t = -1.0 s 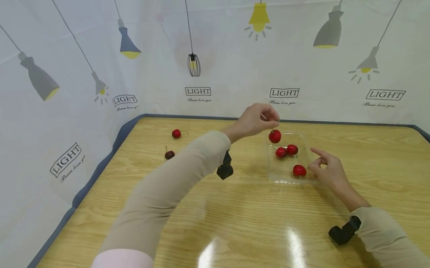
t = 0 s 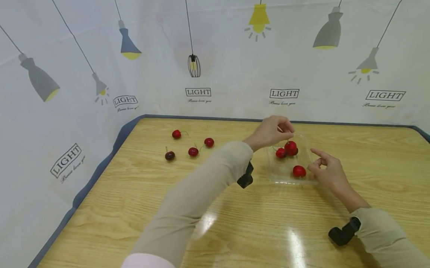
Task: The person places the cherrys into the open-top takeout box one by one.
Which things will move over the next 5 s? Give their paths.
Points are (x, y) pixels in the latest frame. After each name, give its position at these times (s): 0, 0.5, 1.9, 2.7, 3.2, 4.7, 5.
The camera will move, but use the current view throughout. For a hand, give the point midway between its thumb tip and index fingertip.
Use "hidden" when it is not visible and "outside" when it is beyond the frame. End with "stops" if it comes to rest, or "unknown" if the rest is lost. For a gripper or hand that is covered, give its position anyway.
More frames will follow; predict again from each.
bright red cherry: (290, 147) (294, 151) (295, 156) (298, 160) stops
left hand: (289, 135) (291, 138) (291, 147) (292, 150) (291, 152) (289, 147) (284, 145)

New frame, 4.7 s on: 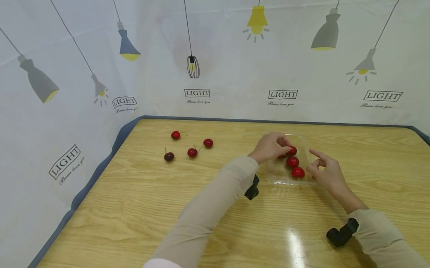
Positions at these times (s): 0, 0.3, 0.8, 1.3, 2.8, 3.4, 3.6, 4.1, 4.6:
left hand: (287, 147) (283, 145) (267, 143) (255, 143) (215, 129) (208, 136) (207, 138) (207, 141) (207, 144)

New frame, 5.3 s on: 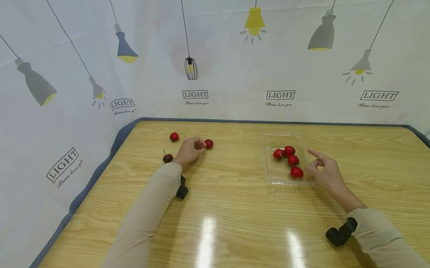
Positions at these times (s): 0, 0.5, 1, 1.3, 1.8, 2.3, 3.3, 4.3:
left hand: (207, 148) (208, 148) (208, 149) (208, 149) (209, 148) (208, 146) (211, 142) (213, 141)

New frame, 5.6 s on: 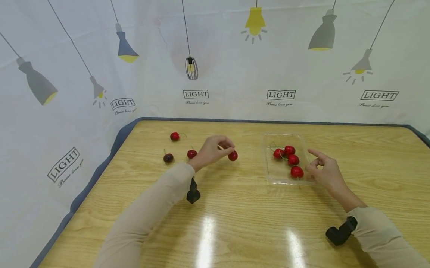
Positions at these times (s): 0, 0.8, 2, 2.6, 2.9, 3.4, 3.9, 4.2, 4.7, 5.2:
dark red cherry: (232, 156) (237, 152) (246, 148) (246, 144) (247, 140) (256, 141) (263, 142) (269, 144) (279, 142) (284, 144)
left hand: (234, 148) (238, 144) (247, 140) (248, 137) (249, 133) (258, 133) (266, 134) (271, 136) (279, 134) (285, 136)

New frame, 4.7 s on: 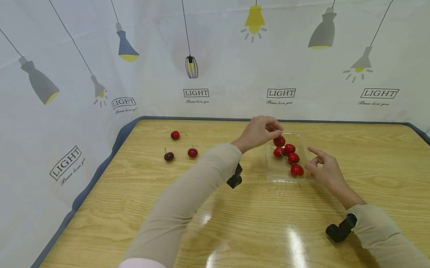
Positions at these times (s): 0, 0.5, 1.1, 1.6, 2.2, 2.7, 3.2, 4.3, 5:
dark red cherry: (279, 141) (284, 142) (288, 146) (286, 151) (289, 159) (289, 160) (288, 161) (286, 162) (285, 163)
left hand: (279, 132) (285, 134) (287, 137) (286, 142) (289, 150) (289, 151) (288, 151) (287, 150) (277, 147)

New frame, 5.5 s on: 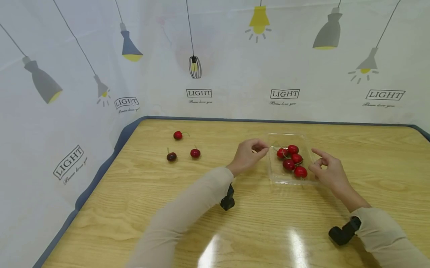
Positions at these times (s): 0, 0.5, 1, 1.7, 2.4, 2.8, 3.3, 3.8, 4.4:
left hand: (266, 148) (257, 156) (246, 158) (235, 158) (208, 148) (195, 142) (184, 140) (176, 140) (172, 143)

